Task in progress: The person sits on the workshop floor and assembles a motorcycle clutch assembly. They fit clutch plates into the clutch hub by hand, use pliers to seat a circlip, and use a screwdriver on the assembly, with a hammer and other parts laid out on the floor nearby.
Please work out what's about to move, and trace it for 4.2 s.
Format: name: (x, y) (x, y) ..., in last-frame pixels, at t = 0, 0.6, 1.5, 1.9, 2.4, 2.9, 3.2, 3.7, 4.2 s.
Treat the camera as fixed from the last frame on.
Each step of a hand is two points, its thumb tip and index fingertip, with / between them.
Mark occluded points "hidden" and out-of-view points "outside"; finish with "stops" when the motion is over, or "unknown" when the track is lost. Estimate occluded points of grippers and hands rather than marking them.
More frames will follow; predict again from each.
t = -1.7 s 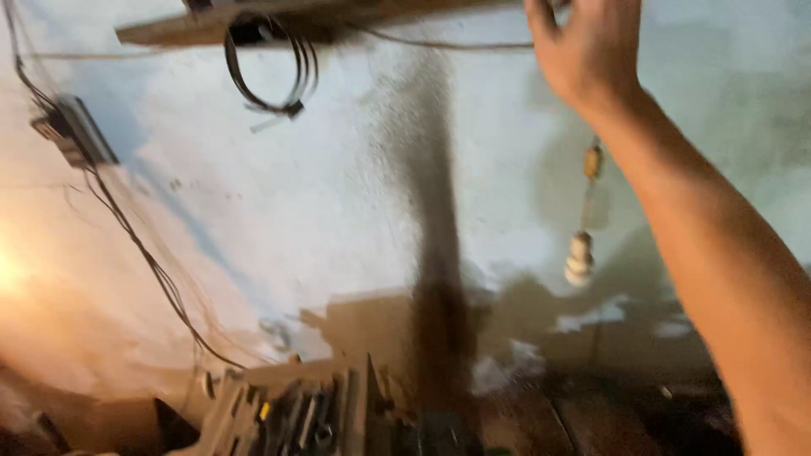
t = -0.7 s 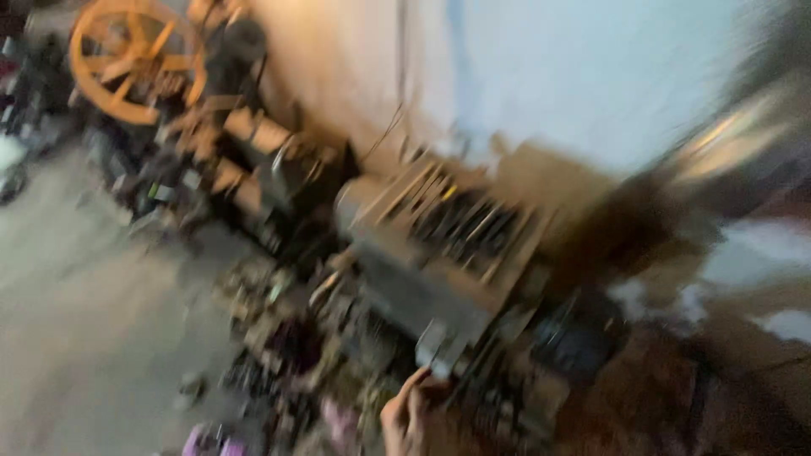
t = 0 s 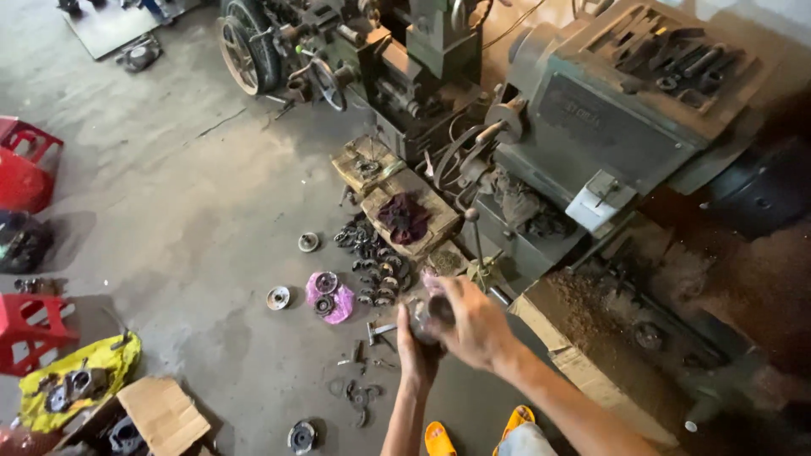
shiny cylindrical metal hub: (422, 324) (418, 360) (438, 330) (428, 326) (430, 329) (440, 349) (441, 336) (446, 336) (451, 333)
dark round metal fitting: (442, 308) (441, 338) (468, 329) (470, 344) (464, 346) (476, 341) (491, 326) (474, 334) (478, 332)
left hand: (404, 304)/(433, 299) (389, 328)/(425, 340) (431, 317)/(428, 305) (417, 309)/(423, 299) (409, 306)/(421, 305) (435, 313)/(450, 336) (424, 305)/(444, 326) (431, 318)/(441, 326) (431, 315)/(440, 326)
right hand: (422, 317)/(436, 289) (436, 361)/(422, 322) (476, 311)/(461, 307) (456, 324)/(459, 328) (454, 328)/(453, 328) (455, 368)/(447, 328) (472, 351)/(475, 311) (468, 360)/(464, 318) (465, 351)/(471, 323)

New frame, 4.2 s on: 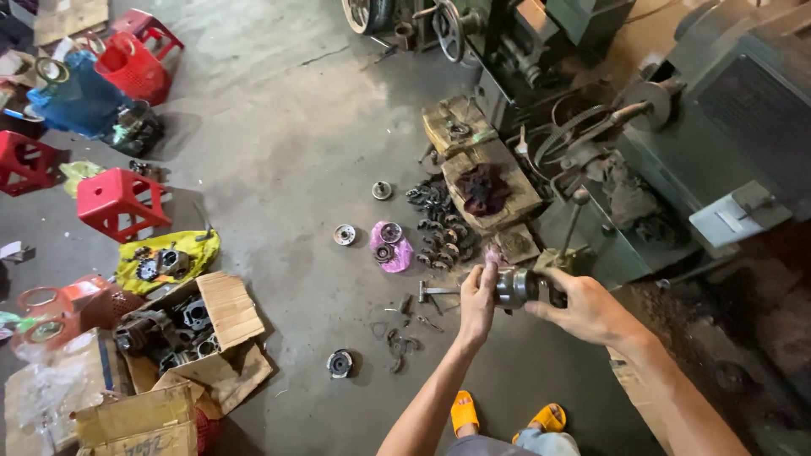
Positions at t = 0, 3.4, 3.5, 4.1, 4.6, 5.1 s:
left hand: (490, 265)/(498, 279) (591, 309)/(593, 315) (576, 315)/(581, 318) (456, 377)/(459, 376) (368, 348)/(368, 349) (364, 372)/(369, 371)
right hand: (530, 308)/(538, 279) outside (750, 273)/(744, 268) (500, 337)/(502, 347) (393, 334)/(393, 332) (377, 335)/(384, 342)

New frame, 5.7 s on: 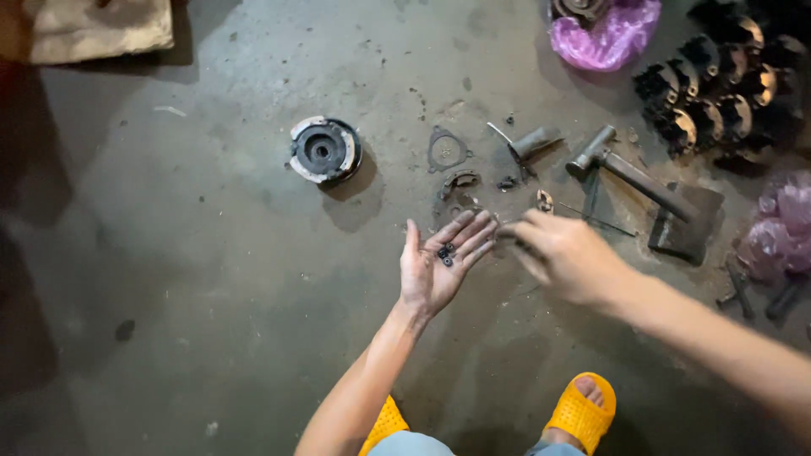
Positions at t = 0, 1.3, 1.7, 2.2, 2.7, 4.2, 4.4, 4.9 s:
handful of small black rubber dampers: (446, 253) (431, 266) (430, 259) (435, 253) (444, 255) (423, 264) (418, 267) hidden
left hand: (403, 218)/(468, 212) (432, 258)/(438, 252) (427, 255)/(428, 247) (431, 252)/(431, 243) (438, 257)/(438, 248) (420, 258)/(422, 256) (415, 260)/(419, 258) (426, 245)/(437, 222)
right hand: (512, 245)/(504, 232) (479, 183)/(481, 176) (471, 184)/(482, 179) (466, 202)/(468, 189) (456, 245)/(456, 234) (447, 197)/(451, 190) (448, 199)/(455, 194) (495, 224)/(506, 201)

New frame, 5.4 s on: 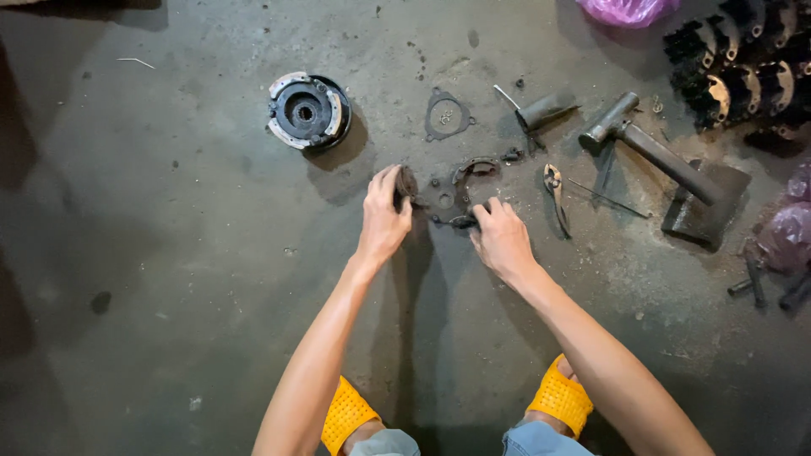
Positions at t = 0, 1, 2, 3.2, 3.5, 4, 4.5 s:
dark clutch plate with three hinged shoes: (445, 200) (438, 208) (436, 219) (440, 246) (455, 254) (448, 257) (450, 259)
left hand: (406, 202)/(398, 165) (443, 246)/(401, 189) (436, 260)/(413, 195) (457, 292)/(431, 189) (472, 297)/(443, 196) (467, 297)/(432, 202) (490, 301)/(425, 201)
right hand: (476, 236)/(480, 214) (468, 216)/(474, 214) (463, 206)/(479, 206) (449, 289)/(446, 190) (459, 292)/(458, 195) (455, 287)/(443, 204) (486, 271)/(446, 197)

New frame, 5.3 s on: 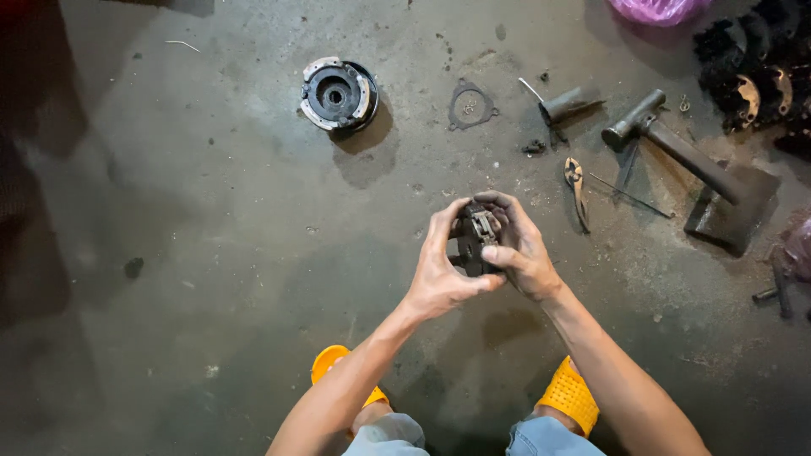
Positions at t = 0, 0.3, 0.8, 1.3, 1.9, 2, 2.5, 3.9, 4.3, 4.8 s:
dark clutch plate with three hinged shoes: (478, 239) (479, 252) (478, 238) (486, 251) (491, 258) (493, 261) (495, 274) (496, 271) (495, 246) (491, 246)
left hand: (503, 282)/(469, 196) (489, 294)/(481, 207) (487, 286)/(466, 187) (482, 269)/(474, 199) (487, 265)/(488, 213) (488, 271)/(491, 215) (488, 283)/(492, 228) (503, 315)/(510, 226) (498, 300)/(480, 191) (496, 298)/(491, 198)
right hand: (482, 259)/(479, 197) (498, 245)/(479, 198) (488, 278)/(481, 190) (495, 296)/(479, 199) (489, 317)/(486, 210) (490, 324)/(488, 212) (503, 344)/(490, 220) (527, 272)/(490, 201) (506, 294)/(493, 201) (486, 300)/(489, 202)

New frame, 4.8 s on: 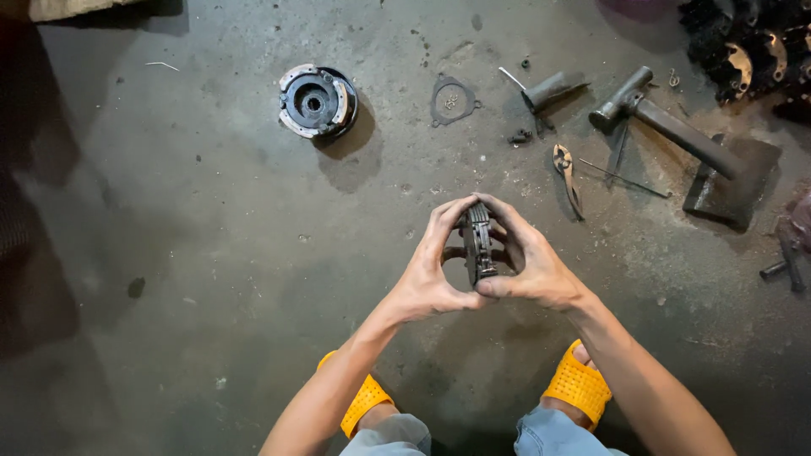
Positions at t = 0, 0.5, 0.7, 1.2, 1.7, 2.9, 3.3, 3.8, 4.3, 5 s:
dark clutch plate with three hinged shoes: (478, 246) (502, 246) (512, 249) (506, 244) (438, 182) (442, 179) (444, 181) (451, 185) (465, 184) (466, 176)
small dark clutch spring: (520, 138) (520, 138) (520, 138) (520, 138) (520, 138) (498, 163) (500, 153) hidden hidden (483, 210)
left hand: (490, 297)/(476, 196) (508, 310)/(479, 192) (502, 294)/(479, 201) (496, 282)/(459, 202) (412, 237)/(400, 201) (449, 201)/(449, 196) (449, 204)/(444, 202) (454, 212)/(427, 181) (449, 226)/(453, 158) (472, 224)/(477, 220)
right hand: (479, 300)/(478, 199) (536, 261)/(500, 212) (561, 235)/(516, 215) (547, 220)/(508, 207) (431, 203)/(430, 151) (487, 181)/(498, 175) (497, 170)/(498, 159) (467, 200)/(482, 177) (545, 144)/(554, 137) (489, 219)/(489, 220)

